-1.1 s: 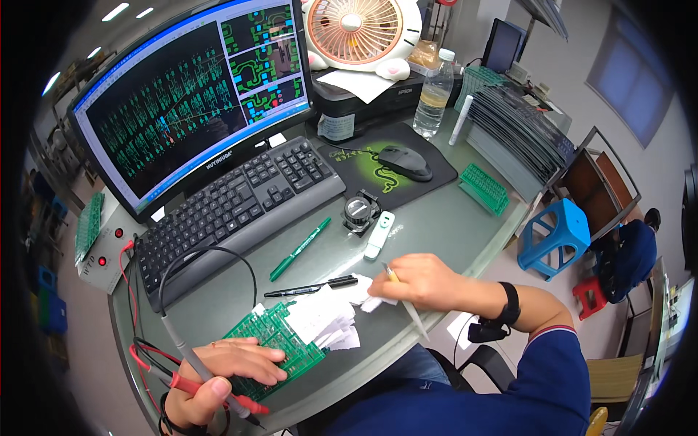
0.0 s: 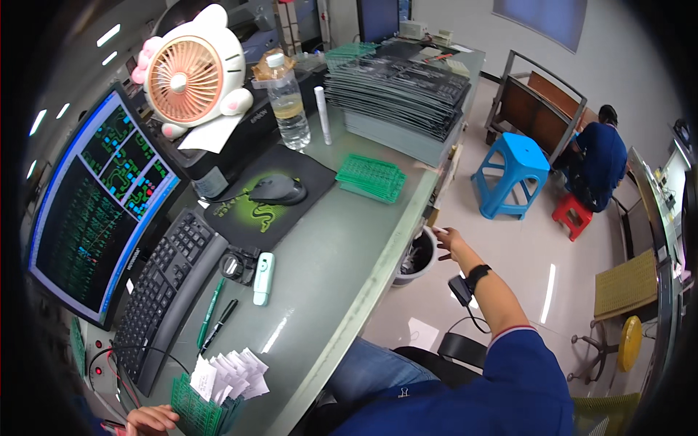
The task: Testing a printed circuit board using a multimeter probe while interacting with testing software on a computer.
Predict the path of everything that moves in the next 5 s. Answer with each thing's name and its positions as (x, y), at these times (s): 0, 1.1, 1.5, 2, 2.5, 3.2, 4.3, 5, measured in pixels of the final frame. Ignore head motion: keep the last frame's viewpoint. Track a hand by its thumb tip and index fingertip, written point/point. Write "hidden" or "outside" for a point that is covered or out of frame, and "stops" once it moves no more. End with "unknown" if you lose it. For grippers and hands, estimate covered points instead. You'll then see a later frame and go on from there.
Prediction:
red and grey multimeter probes: (116, 427) (137, 396) (135, 395) (136, 398) (141, 398) (143, 418) (131, 403) (162, 411)
white-handled craft knife: hidden (206, 422) (371, 159) (383, 185) (426, 176) (479, 166) (167, 281) (204, 215)
green circuit board panel: (196, 408) (286, 228) (337, 154) (357, 181) (365, 186) stops
left hand: (126, 422)/(162, 426) (118, 385)/(130, 388) (117, 383)/(128, 386) (119, 384)/(130, 387) (122, 383)/(130, 384) (118, 403)/(134, 401) (112, 389)/(133, 385) (186, 410)/(183, 398)
right hand: (435, 229)/(439, 230) (220, 427)/(177, 402) (348, 178)/(368, 152) (371, 202)/(385, 174) (462, 179)/(461, 184) (467, 155)/(471, 147) (131, 292)/(146, 294) (166, 220)/(169, 223)

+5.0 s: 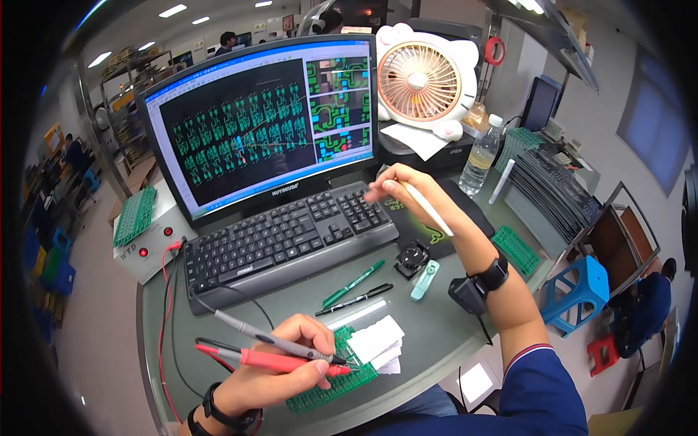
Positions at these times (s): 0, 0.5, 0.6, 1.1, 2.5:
red and grey multimeter probes: (278, 354) (279, 355) (279, 355) (280, 357) (224, 299)
white-handled craft knife: (423, 205) (385, 212) (380, 208) (380, 203) (389, 307)
left hand: (327, 365)/(324, 350) (327, 364)/(319, 349) (327, 364)/(320, 349) (329, 367)/(325, 350) (235, 285)/(256, 288)
right hand: (384, 186)/(376, 188) (365, 199)/(369, 198) (358, 194)/(362, 195) (359, 189)/(363, 189) (355, 320)/(346, 286)

